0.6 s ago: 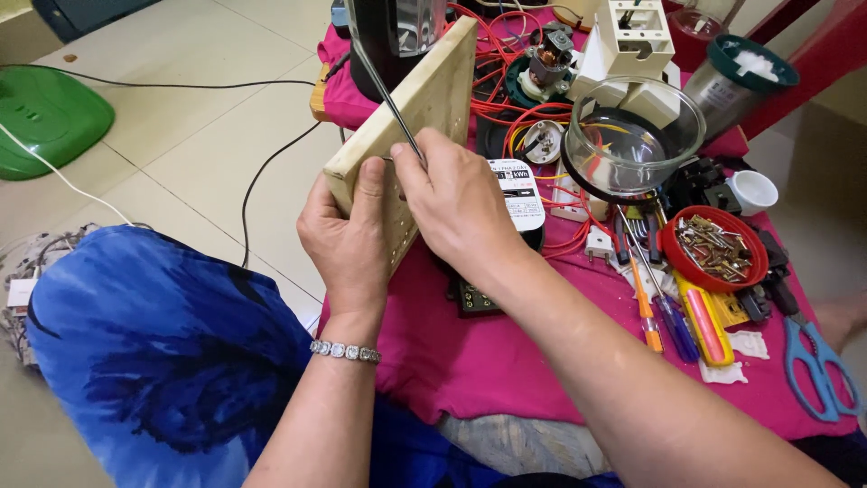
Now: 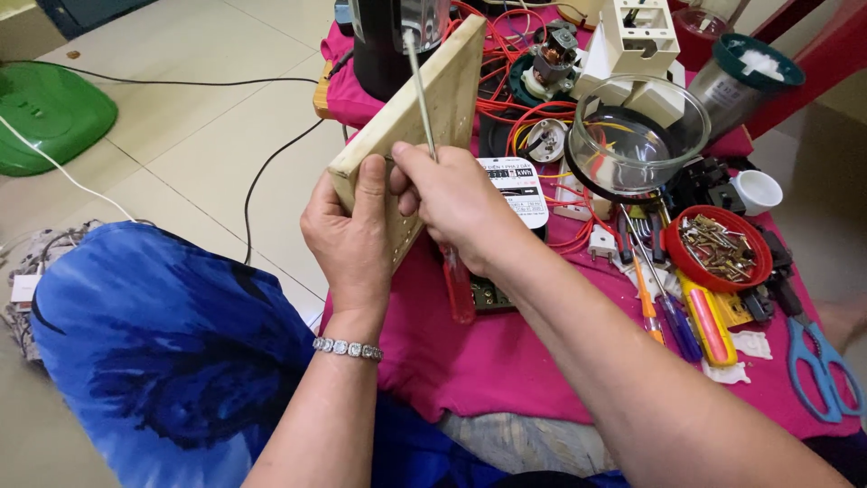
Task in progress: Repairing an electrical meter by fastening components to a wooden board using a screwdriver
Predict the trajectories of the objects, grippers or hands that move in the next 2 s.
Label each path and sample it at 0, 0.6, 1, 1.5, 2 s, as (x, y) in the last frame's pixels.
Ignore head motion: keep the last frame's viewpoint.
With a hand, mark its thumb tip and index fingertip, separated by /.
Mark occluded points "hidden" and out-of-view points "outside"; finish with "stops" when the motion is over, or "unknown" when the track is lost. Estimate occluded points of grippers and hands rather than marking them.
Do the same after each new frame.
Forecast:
wooden board: (416, 119) (413, 119) (411, 135) (411, 147) (406, 143)
red-handled screwdriver: (435, 163) (442, 171) (455, 205) (488, 273) (525, 253)
left hand: (380, 154)/(379, 188) (373, 154)/(374, 189) (358, 150)/(360, 174) (385, 157)/(356, 157) (379, 156)/(350, 154)
right hand: (401, 148)/(392, 189) (385, 148)/(395, 182) (405, 162)/(409, 207) (491, 290)/(460, 272) (512, 269)/(499, 256)

